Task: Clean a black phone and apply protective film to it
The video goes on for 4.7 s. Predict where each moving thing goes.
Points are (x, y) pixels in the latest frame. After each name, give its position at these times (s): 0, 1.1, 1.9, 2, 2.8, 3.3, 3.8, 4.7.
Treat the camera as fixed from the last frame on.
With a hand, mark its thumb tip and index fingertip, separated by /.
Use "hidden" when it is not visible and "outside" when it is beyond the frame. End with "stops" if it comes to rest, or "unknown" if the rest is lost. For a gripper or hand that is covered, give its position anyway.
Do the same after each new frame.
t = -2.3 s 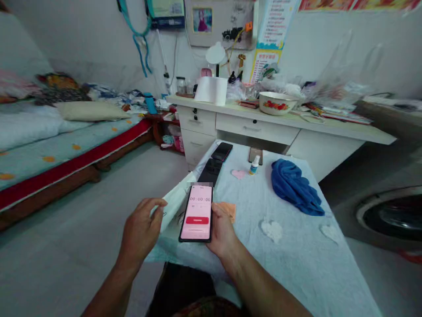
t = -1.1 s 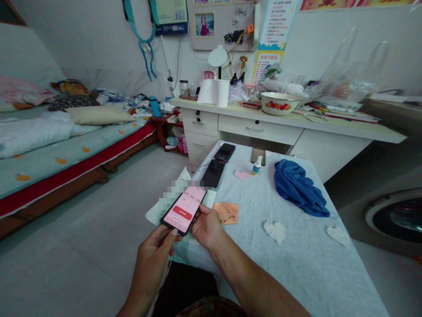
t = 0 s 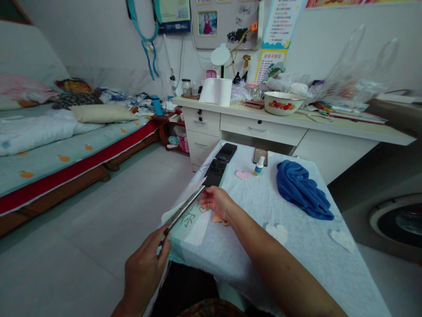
white paper sheet: (179, 205) (185, 207) (191, 206) (196, 200) (204, 212) stops
small orange cloth: (220, 218) (220, 218) (220, 218) (226, 215) (238, 204) (254, 201) (258, 209) (276, 208)
black phone: (214, 173) (214, 173) (214, 173) (214, 173) (214, 173) (220, 169) (220, 169) (251, 207)
left hand: (168, 240)/(168, 228) (167, 238)/(174, 234) (190, 237)/(195, 221) (200, 235)/(204, 216) (222, 201)/(224, 200) (224, 182)/(215, 172) (222, 181)/(213, 167) (249, 223)/(246, 200)
right hand: (207, 191)/(204, 191) (205, 199)/(200, 195) (234, 215)/(225, 201) (245, 219)/(234, 207) (242, 209)/(242, 210) (264, 195)/(260, 200) (264, 198)/(259, 195) (280, 191)/(277, 197)

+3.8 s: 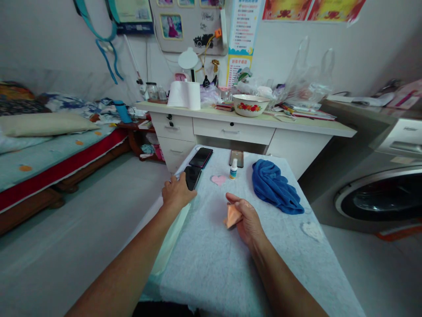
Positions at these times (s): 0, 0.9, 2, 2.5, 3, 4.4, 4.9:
small orange cloth: (233, 216) (252, 210) (333, 289) outside outside (252, 190) (246, 188)
black phone: (191, 177) (224, 215) (222, 222) stops
blue towel: (275, 187) (275, 187) (278, 274) outside outside hidden hidden
small white spray bottle: (233, 169) (233, 169) (233, 169) (233, 169) (233, 169) (226, 174) (229, 182)
left hand: (194, 191)/(184, 176) (224, 234)/(220, 208) outside/(260, 227) unknown
right hand: (236, 203)/(232, 201) (251, 194)/(249, 200) (321, 310)/(318, 301) outside outside (251, 189)/(250, 191) (247, 188)/(245, 196)

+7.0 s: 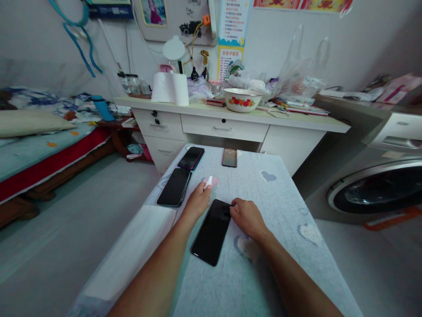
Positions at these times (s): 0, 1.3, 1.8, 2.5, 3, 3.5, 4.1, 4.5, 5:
small orange cloth: hidden hidden hidden hidden (249, 199) (242, 202) (237, 204) (239, 197) (241, 207)
black phone: (212, 232) (227, 238) stops
small white spray bottle: (207, 185) (227, 193) (231, 202) (224, 190) (225, 192) (227, 194) (222, 194) (225, 196) (231, 203)
left hand: (212, 186)/(213, 190) (232, 198)/(233, 190) (237, 205)/(238, 205) (227, 194)/(228, 183) (228, 198)/(229, 179) (231, 199)/(233, 183) (230, 201)/(228, 182) (233, 204)/(232, 193) (238, 213)/(241, 207)
right hand: (232, 207)/(231, 207) (241, 192)/(237, 186) (240, 191)/(239, 196) (252, 195)/(253, 191) (248, 197)/(250, 189) (243, 196)/(242, 191) (239, 200)/(233, 197) (247, 191)/(242, 193) (242, 193)/(246, 198)

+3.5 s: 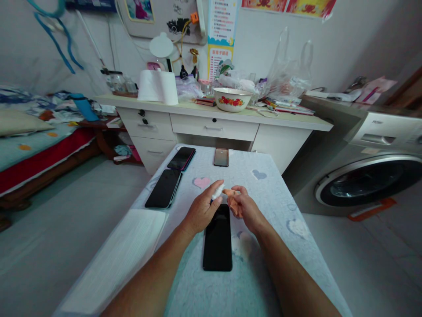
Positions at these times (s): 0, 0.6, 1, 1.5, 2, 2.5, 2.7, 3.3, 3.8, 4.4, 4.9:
small orange cloth: (233, 201) (227, 203) (229, 196) (231, 206) (230, 214) (228, 206) (231, 206) stops
small white spray bottle: (216, 194) (212, 194) (214, 196) (220, 202) (218, 202) (215, 197) (212, 194) (216, 195) stops
left hand: (221, 199)/(223, 183) (220, 200)/(218, 182) (224, 204)/(222, 193) (228, 213)/(231, 206) (229, 210)/(229, 205) (225, 204)/(226, 197) (221, 198)/(221, 191) (220, 201)/(223, 185) (220, 204)/(226, 191) (217, 203)/(224, 187) (216, 202)/(224, 187)
right hand: (233, 195)/(233, 191) (229, 199)/(223, 197) (237, 190)/(232, 192) (231, 192)/(237, 197) (231, 194)/(236, 196) (227, 197)/(230, 200) (234, 191)/(233, 198) (233, 192)/(230, 194) stops

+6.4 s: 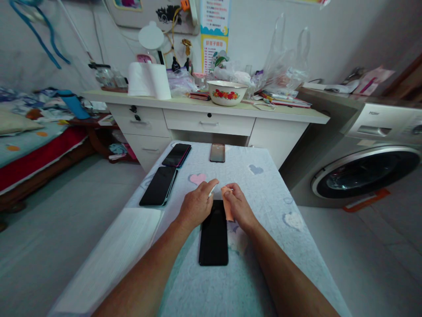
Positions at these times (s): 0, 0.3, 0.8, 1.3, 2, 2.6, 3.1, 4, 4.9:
small orange cloth: (228, 204) (227, 204) (228, 204) (228, 204) (243, 198) (246, 187) (228, 215) (219, 206) (216, 221)
small white spray bottle: (211, 191) (211, 191) (211, 191) (213, 193) (207, 179) (215, 172) (219, 167) stops
left hand: (210, 196)/(218, 182) (210, 196)/(218, 180) (211, 196)/(218, 182) (212, 196)/(219, 183) (208, 187)/(211, 174) (215, 179)/(218, 172) (220, 172)/(223, 164) (202, 200)/(209, 199) (204, 200)/(211, 198)
right hand: (226, 191)/(225, 190) (226, 192)/(223, 190) (226, 192)/(222, 191) (226, 192)/(222, 191) (243, 184)/(241, 187) (246, 173)/(249, 174) (221, 204)/(221, 208) (223, 207)/(219, 206) (220, 222)/(214, 225)

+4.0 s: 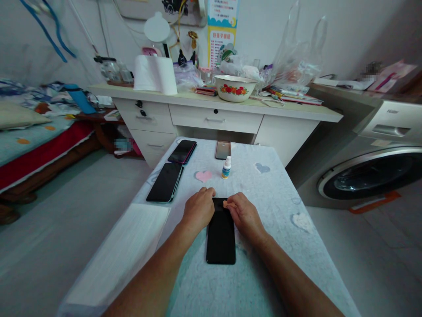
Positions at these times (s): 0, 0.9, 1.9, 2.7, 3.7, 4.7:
small orange cloth: (227, 205) (223, 220) (222, 217) (236, 217) (247, 164) hidden
left hand: (209, 198)/(216, 198) (210, 198)/(218, 196) (212, 192)/(219, 191) (227, 189)/(231, 189) (220, 179)/(224, 174) (223, 181)/(234, 170)
right hand: (230, 206)/(226, 205) (228, 221)/(222, 223) (223, 218)/(219, 220) (237, 219)/(236, 218) (243, 163)/(242, 161) (230, 158)/(227, 157)

